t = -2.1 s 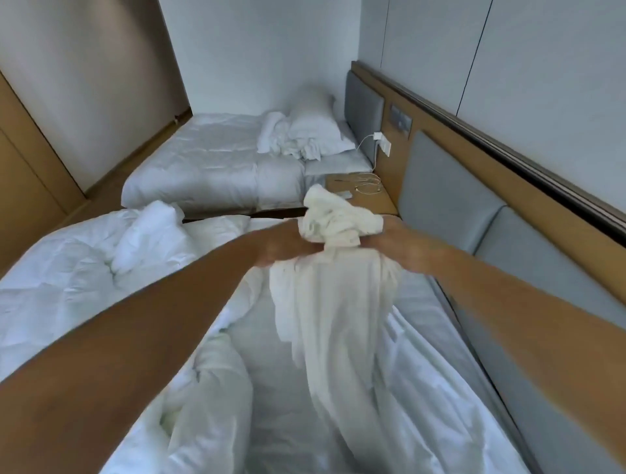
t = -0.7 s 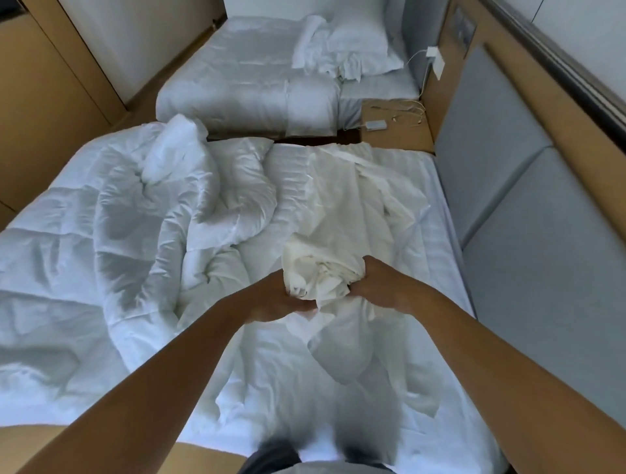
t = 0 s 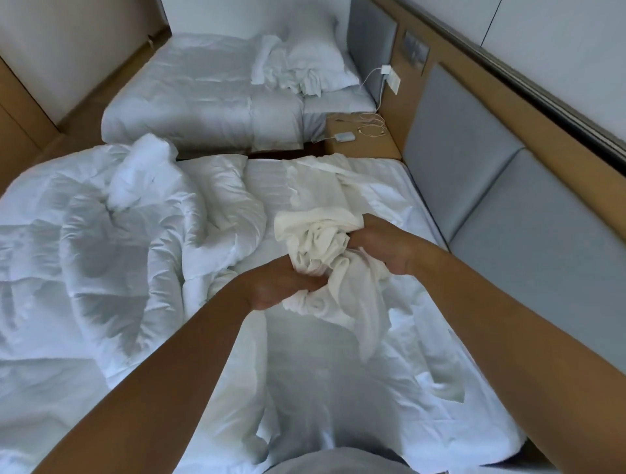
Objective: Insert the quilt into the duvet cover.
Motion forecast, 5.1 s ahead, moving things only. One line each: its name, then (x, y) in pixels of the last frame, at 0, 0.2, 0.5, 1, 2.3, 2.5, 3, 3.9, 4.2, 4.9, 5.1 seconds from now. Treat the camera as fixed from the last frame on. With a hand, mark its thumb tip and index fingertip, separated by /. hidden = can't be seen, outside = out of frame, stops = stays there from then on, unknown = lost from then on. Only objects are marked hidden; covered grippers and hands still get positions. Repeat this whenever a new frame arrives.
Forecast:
cream-white duvet cover: (333, 259) (325, 244) (326, 241) (345, 216) (373, 222) (369, 219) (362, 209) (346, 200) (352, 197) (354, 211) (346, 216)
left hand: (331, 279)/(341, 259) (321, 248)/(334, 229) (324, 220)/(335, 206) (331, 209)/(343, 186) (379, 247)/(378, 216) (373, 248)/(377, 226) (355, 190)/(363, 181) (339, 190)/(350, 169) (349, 210)/(356, 178) (342, 208)/(352, 187) (334, 201)/(341, 190)
right hand: (337, 244)/(328, 241) (327, 237)/(318, 231) (330, 252)/(319, 231) (369, 234)/(342, 221) (372, 200)/(362, 186) (370, 206)/(358, 190) (365, 238)/(347, 220) (350, 211)/(335, 191) (362, 175)/(347, 166) (356, 209)/(340, 197) (350, 236)/(334, 216)

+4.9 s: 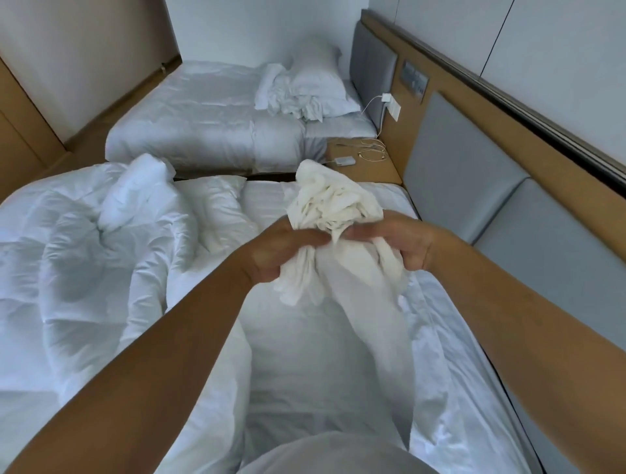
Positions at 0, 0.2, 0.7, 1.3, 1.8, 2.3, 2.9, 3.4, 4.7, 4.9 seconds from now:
cream-white duvet cover: (342, 244) (334, 249) (336, 244) (339, 254) (321, 243) (320, 243) (339, 254) (339, 261) (346, 229) (345, 242)
left hand: (329, 241)/(340, 217) (320, 233)/(330, 220) (325, 238)/(325, 222) (342, 270)/(346, 259) (303, 219)/(311, 217) (295, 217)/(300, 208) (330, 256)/(338, 238) (345, 293)/(357, 266) (343, 217)/(342, 190) (354, 270)/(362, 239)
right hand: (344, 243)/(329, 228) (338, 272)/(322, 248) (338, 223)/(334, 222) (343, 214)/(331, 222) (333, 255)/(323, 246) (334, 233)/(328, 228) (349, 232)/(342, 221) (353, 250)/(345, 232) (360, 233)/(350, 205) (372, 216)/(362, 194)

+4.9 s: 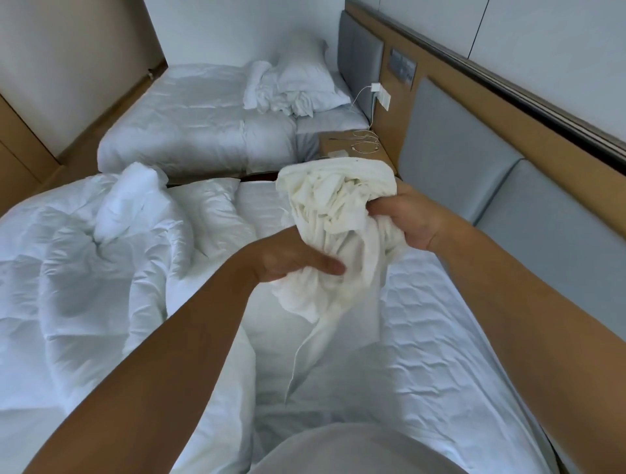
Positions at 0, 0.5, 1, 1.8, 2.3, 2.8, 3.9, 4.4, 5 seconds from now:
cream-white duvet cover: (335, 239) (331, 220) (320, 212) (319, 229) (328, 244) (336, 246) (320, 235) (316, 228) (324, 228)
left hand: (345, 268)/(352, 234) (331, 217)/(331, 185) (313, 182)/(306, 165) (293, 220)/(324, 189) (331, 242)/(340, 221) (340, 246)/(345, 221) (302, 228)/(310, 208) (310, 227)/(320, 210) (323, 205)/(338, 194)
right hand: (360, 211)/(348, 189) (349, 211)/(344, 181) (329, 226)/(322, 209) (338, 243)/(320, 212) (345, 218)/(336, 196) (353, 215)/(342, 199) (326, 206)/(320, 188) (336, 226)/(325, 203) (339, 272)/(317, 251)

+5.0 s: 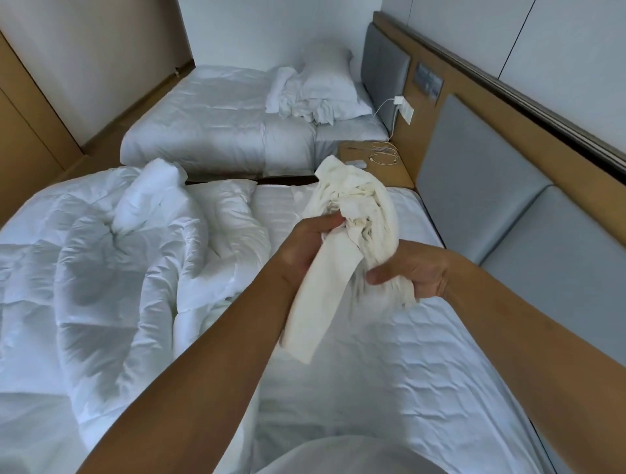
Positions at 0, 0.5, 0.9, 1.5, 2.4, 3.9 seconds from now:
cream-white duvet cover: (350, 244) (352, 260) (340, 248) (339, 254) (346, 269) (297, 346)
left hand: (350, 220)/(366, 210) (349, 285)/(363, 258) (334, 226)/(350, 210) (315, 234)/(327, 227) (282, 222)/(342, 248) outside
right hand: (365, 292)/(341, 266) (356, 224)/(345, 220) (359, 297)/(332, 270) (374, 261)/(342, 261) (393, 202)/(341, 246) outside

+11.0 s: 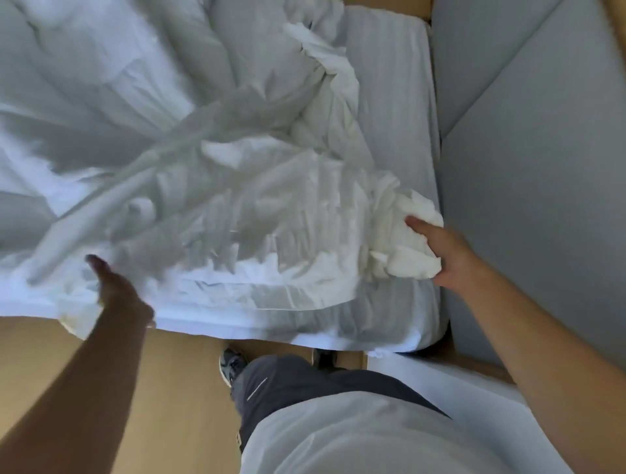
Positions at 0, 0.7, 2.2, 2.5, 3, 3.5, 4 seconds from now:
cream-white duvet cover: (264, 200) (269, 216) (234, 218) (240, 231) (255, 241) (209, 255) (142, 277)
white padded quilt: (98, 108) (106, 150) (3, 151) (18, 177) stops
left hand: (120, 253)/(141, 283) (209, 264)/(223, 295) (243, 302)/(247, 293) (262, 315)/(259, 299) (184, 324)/(180, 333) (72, 291)/(81, 305) (41, 302)/(55, 301)
right hand: (405, 222)/(402, 220) (392, 237)/(389, 233) (331, 309)/(346, 325) (362, 332)/(343, 330) (302, 313)/(311, 325) (73, 335)/(116, 323) (23, 332)/(29, 323)

